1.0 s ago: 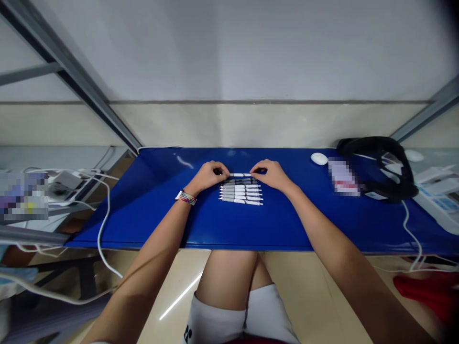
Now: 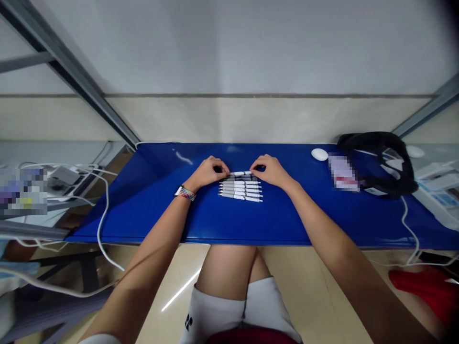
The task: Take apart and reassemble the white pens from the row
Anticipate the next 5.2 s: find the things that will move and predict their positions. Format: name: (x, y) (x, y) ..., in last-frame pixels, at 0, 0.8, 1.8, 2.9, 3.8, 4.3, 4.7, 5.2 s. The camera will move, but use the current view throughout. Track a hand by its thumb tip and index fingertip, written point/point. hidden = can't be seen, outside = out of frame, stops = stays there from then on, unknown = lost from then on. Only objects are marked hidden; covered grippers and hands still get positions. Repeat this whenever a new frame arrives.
white pen with grey grip: (241, 198) (239, 197) (239, 169) (240, 161) (239, 157) stops
left hand: (228, 173)/(228, 176) (225, 161)/(227, 164) (225, 158)/(229, 163) (231, 161)/(231, 164) (230, 160)/(229, 159) (225, 153)/(221, 169) (225, 151)/(227, 164) (229, 156)/(228, 161)
right hand: (253, 171)/(251, 173) (233, 198)/(237, 200) (244, 173)/(241, 172) (245, 162)/(247, 163) (251, 156)/(251, 156) (248, 160)/(248, 157) (251, 157)/(251, 155) (252, 156)/(253, 154)

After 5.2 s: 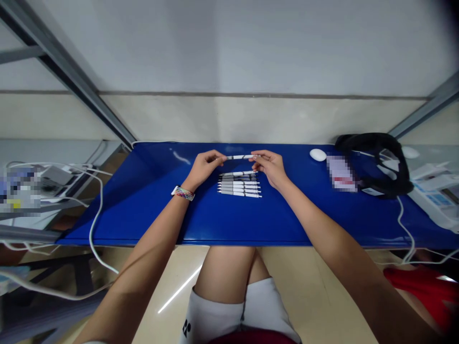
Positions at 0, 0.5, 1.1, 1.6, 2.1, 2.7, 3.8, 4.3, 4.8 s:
left hand: (228, 156)/(227, 161) (226, 157)/(225, 158) (222, 156)/(223, 155) (223, 157)/(224, 154) (223, 158)/(223, 153) (222, 155)/(221, 150) (218, 148)/(216, 161) (217, 148)/(217, 160) (224, 153)/(223, 163)
right hand: (251, 156)/(252, 154) (255, 155)/(255, 152) (262, 152)/(262, 150) (258, 154)/(258, 152) (257, 155)/(257, 152) (260, 154)/(260, 151) (268, 151)/(266, 149) (268, 151)/(266, 149) (254, 156)/(253, 154)

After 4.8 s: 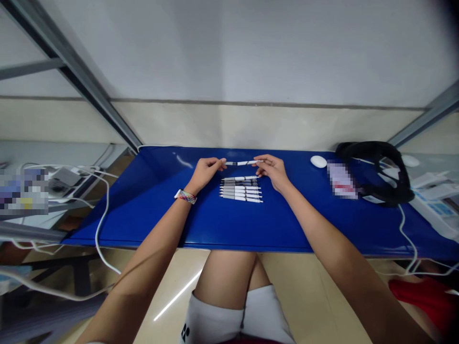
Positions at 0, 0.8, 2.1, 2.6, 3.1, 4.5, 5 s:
left hand: (226, 159)/(226, 169) (230, 165)/(229, 157) (230, 166)/(229, 163) (230, 165)/(228, 160) stops
right hand: (256, 162)/(255, 160) (253, 164)/(252, 161) (255, 162)/(255, 160) (262, 158)/(254, 156) (264, 154)/(257, 155) (262, 155)/(260, 155) (264, 156)/(260, 152)

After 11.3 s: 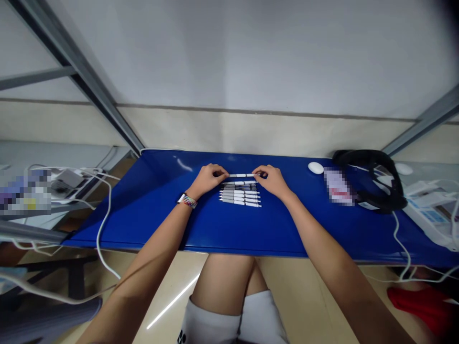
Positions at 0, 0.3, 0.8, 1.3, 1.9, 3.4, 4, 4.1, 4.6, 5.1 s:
white pen with grey grip: (240, 203) (240, 203) (240, 203) (240, 203) (240, 203) (241, 175) (242, 168) stops
left hand: (228, 175)/(229, 178) (227, 178)/(229, 180) (227, 180)/(229, 181) (236, 170)/(239, 174) (233, 168)/(238, 175) (237, 174)/(236, 175) (233, 169)/(232, 165) (232, 170)/(231, 166) (231, 169)/(230, 169) (231, 167)/(229, 164)
right hand: (255, 175)/(252, 175) (254, 177)/(252, 179) (253, 179)/(252, 181) (250, 175)/(245, 172) (250, 177)/(244, 175) (243, 177)/(241, 173) (256, 168)/(253, 165) stops

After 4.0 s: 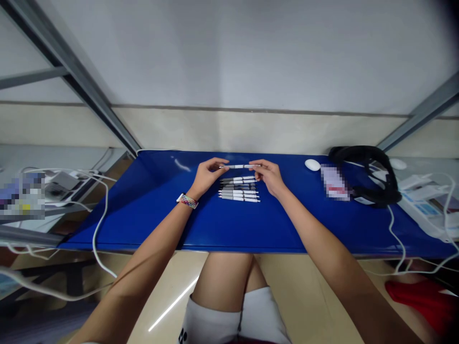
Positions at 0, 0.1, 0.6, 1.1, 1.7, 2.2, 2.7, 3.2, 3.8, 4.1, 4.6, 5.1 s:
left hand: (230, 168)/(229, 164) (230, 169)/(229, 165) (228, 168)/(227, 168) (228, 166)/(227, 163) (226, 165)/(225, 163) (223, 161)/(221, 175) (220, 162)/(221, 159) (220, 162)/(220, 160) (219, 159)/(218, 166) (218, 159)/(218, 166) (222, 160)/(221, 172) (227, 167)/(226, 157)
right hand: (253, 167)/(251, 164) (253, 168)/(250, 163) (251, 167)/(251, 165) (253, 165)/(252, 162) (253, 166)/(253, 163) (253, 166)/(253, 164) (258, 163)/(258, 161) (262, 161)/(262, 160) (265, 161)/(265, 160) (265, 161)/(265, 160) (252, 166)/(252, 164) (252, 166)/(252, 164)

